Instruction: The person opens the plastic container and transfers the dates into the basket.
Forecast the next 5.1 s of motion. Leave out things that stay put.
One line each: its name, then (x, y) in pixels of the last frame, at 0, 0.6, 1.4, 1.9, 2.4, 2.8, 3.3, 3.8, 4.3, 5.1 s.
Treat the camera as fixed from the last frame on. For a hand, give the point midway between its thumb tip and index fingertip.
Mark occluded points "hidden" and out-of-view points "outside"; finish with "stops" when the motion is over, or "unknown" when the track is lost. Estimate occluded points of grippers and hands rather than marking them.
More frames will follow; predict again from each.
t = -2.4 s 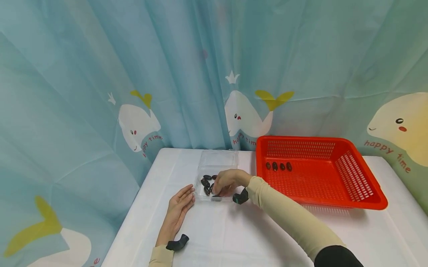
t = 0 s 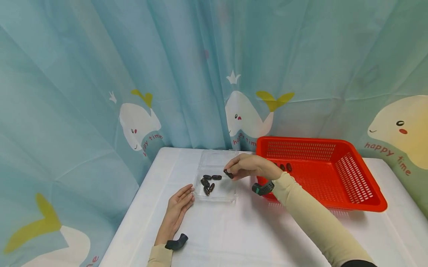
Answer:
dark brown date: (229, 174) (253, 158) (284, 154) (293, 159) (295, 165) stops
right hand: (227, 172) (254, 155) (295, 159) (297, 156) (295, 163) (298, 165) unknown

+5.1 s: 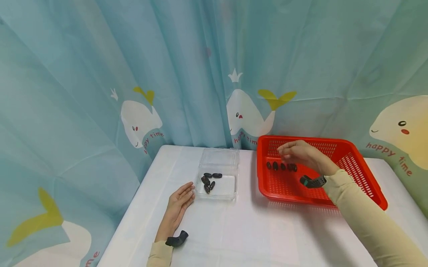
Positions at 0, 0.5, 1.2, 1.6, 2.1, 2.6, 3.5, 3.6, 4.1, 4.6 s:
right hand: (279, 152) (267, 150) (241, 157) (229, 164) (220, 173) (216, 180) (209, 186) (209, 187) (206, 189) (204, 193)

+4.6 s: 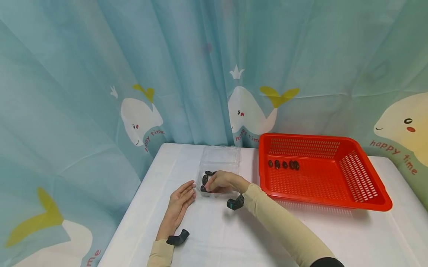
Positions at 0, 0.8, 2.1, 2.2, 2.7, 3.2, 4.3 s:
dark brown date: (209, 190) (210, 188) (228, 166) (231, 163) (249, 152) (268, 153) (272, 178)
right hand: (205, 191) (207, 188) (226, 164) (228, 162) (247, 151) (265, 151) (274, 171)

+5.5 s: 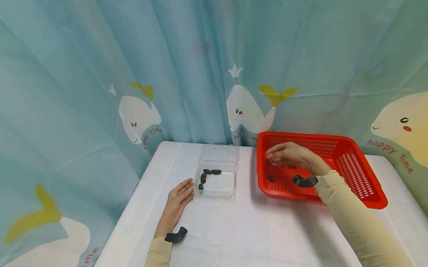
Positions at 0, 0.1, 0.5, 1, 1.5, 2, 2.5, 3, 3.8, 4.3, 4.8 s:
right hand: (269, 155) (268, 153) (259, 149) (244, 155) (226, 167) (214, 176) (206, 178) (203, 181) (201, 182) (204, 180) (205, 170)

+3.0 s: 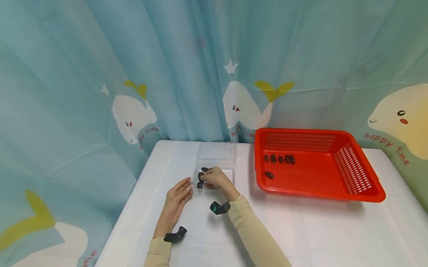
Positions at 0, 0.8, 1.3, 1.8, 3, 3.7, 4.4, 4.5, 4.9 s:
dark brown date: (201, 177) (199, 181) (199, 177) (201, 169) (235, 161) (264, 149) (290, 153) (291, 154) (290, 161)
right hand: (202, 180) (200, 181) (202, 179) (203, 169) (236, 161) (266, 148) (292, 151) (293, 152) (291, 161)

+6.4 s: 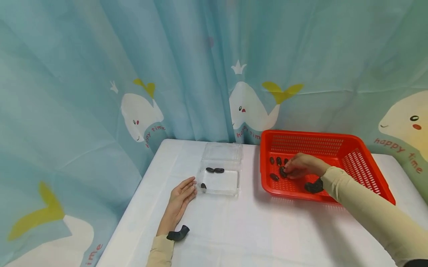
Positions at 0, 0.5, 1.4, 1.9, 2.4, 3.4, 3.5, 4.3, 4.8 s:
right hand: (286, 171) (286, 174) (280, 162) (270, 155) (245, 161) (216, 178) (215, 179) (206, 184) (201, 184)

